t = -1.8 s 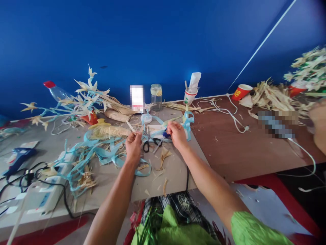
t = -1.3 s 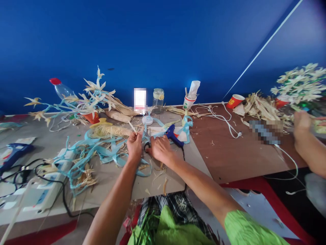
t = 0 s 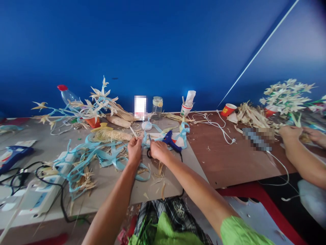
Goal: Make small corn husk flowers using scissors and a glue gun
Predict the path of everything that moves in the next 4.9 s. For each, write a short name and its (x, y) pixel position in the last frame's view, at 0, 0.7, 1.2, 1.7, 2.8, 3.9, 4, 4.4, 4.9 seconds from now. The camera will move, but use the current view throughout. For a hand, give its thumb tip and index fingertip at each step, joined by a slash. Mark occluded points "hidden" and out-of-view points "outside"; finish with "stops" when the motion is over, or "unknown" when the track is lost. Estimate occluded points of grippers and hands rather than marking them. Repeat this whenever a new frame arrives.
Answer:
black-handled scissors: (150, 148) (156, 133) (163, 131) (163, 130) (151, 142) (150, 144) stops
small bunch of corn husk strips: (133, 133) (135, 132) (147, 135) (153, 140) (137, 132) stops
left hand: (142, 137)/(141, 142) (143, 137)/(142, 143) (155, 141)/(152, 144) (155, 142)/(156, 147) (146, 137)/(142, 142) stops
right hand: (151, 152)/(152, 146) (153, 142)/(154, 134) (156, 137)/(159, 131) (157, 139)/(158, 131) (148, 149)/(146, 144) (146, 150)/(145, 146) stops

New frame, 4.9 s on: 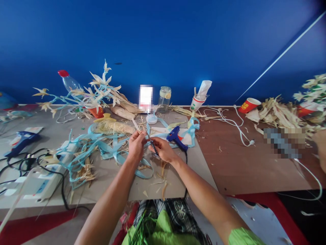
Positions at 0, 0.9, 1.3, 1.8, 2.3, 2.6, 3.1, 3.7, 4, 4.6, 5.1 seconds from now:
black-handled scissors: (151, 142) (151, 141) (164, 128) (166, 127) (187, 123) (168, 125) (173, 126) (171, 126) (174, 125) (161, 137) (161, 137)
small bunch of corn husk strips: (137, 127) (136, 127) (146, 128) (149, 130) (149, 130) (152, 132) (151, 130) (142, 127) (137, 126) (129, 126) (133, 126)
left hand: (147, 132)/(143, 136) (146, 132)/(142, 137) (153, 135)/(151, 139) (155, 137)/(153, 140) (154, 137)/(148, 142) (156, 139)/(151, 144) (158, 138)/(154, 141) (149, 132)/(146, 138) (146, 130)/(141, 138) (138, 128)/(133, 137) (141, 129)/(137, 137)
right hand: (147, 148)/(146, 143) (147, 147)/(146, 142) (157, 136)/(159, 128) (160, 133)/(163, 127) (182, 122)/(181, 122) (161, 133)/(163, 126) (167, 128)/(171, 124) (165, 130)/(169, 125) (169, 130)/(170, 125) (160, 146)/(159, 138) (159, 146)/(159, 140)

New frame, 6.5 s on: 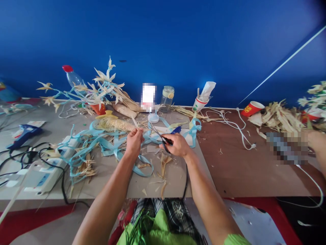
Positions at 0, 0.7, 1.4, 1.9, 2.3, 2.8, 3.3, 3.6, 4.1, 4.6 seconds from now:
black-handled scissors: (161, 136) (162, 137) (162, 139) (162, 139) (162, 139) (162, 139) (164, 135) (161, 134) (153, 143) (155, 141)
right hand: (160, 146)/(160, 141) (163, 146)/(162, 141) (164, 146)/(162, 143) (164, 147)/(162, 143) (164, 146)/(162, 143) (166, 146)/(162, 143) (163, 142)/(163, 138) (162, 141)/(163, 133) (156, 142)/(159, 139) (156, 135)/(156, 128)

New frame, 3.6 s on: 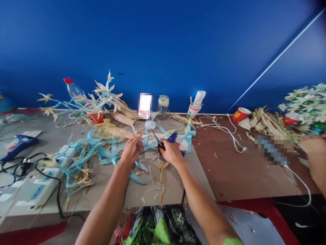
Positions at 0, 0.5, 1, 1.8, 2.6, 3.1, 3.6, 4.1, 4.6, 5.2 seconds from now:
black-handled scissors: (158, 141) (151, 150) (152, 147) (152, 147) (152, 147) (152, 147) (152, 147) (152, 147) (152, 147) hidden
small bunch of corn husk strips: (134, 131) (134, 132) (137, 131) (149, 136) (144, 133) (147, 134) (146, 135) (148, 136) (141, 134) (145, 133)
left hand: (142, 135)/(137, 141) (143, 134)/(136, 141) (145, 136)/(140, 142) (154, 142)/(152, 146) (150, 138)/(148, 144) (152, 140)/(151, 143) (152, 141)/(151, 143) (153, 143)/(151, 145) (150, 139)/(145, 143) (152, 141)/(150, 142)
right hand: (159, 148)/(160, 139) (154, 149)/(156, 145) (153, 141)/(153, 135) (156, 136)/(156, 139) (153, 138)/(153, 141) (157, 138)/(159, 144) (153, 141)/(153, 144) (153, 142)/(156, 146) (159, 139)/(162, 143) (150, 147)/(154, 151)

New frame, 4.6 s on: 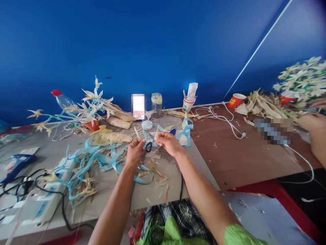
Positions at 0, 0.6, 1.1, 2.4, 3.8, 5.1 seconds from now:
right hand: (155, 138)/(159, 142) (149, 148)/(153, 151) (149, 147)/(152, 149) (148, 148)/(151, 149) (146, 144)/(149, 147) (159, 132)/(159, 132)

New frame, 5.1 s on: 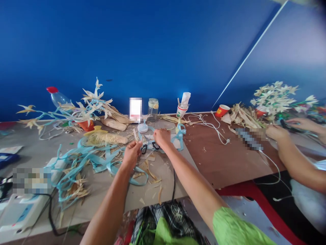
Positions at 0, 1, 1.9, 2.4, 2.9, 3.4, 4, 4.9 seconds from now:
small bunch of corn husk strips: (137, 137) (134, 136) (136, 137) (135, 136) (133, 136) (136, 136) (140, 139) (146, 141)
thin pale stick: hidden (149, 117) (154, 143) (173, 143) (171, 125) (149, 132) (160, 145) hidden
light blue ribbon strip: (152, 129) (146, 130) (152, 128) (150, 146) (150, 146) hidden hidden hidden
left hand: (143, 142)/(139, 148) (142, 141)/(139, 148) (143, 141)/(140, 147) (142, 140)/(139, 147) (142, 141)/(139, 147) (143, 141)/(142, 146) (147, 142)/(146, 146) (152, 148)/(148, 152)
right hand: (155, 135)/(155, 135) (152, 127)/(152, 132) (159, 142)/(158, 145) (183, 142)/(178, 145) (171, 124)/(166, 113) (151, 137)/(145, 133) (146, 141)/(150, 149) (152, 139)/(161, 148)

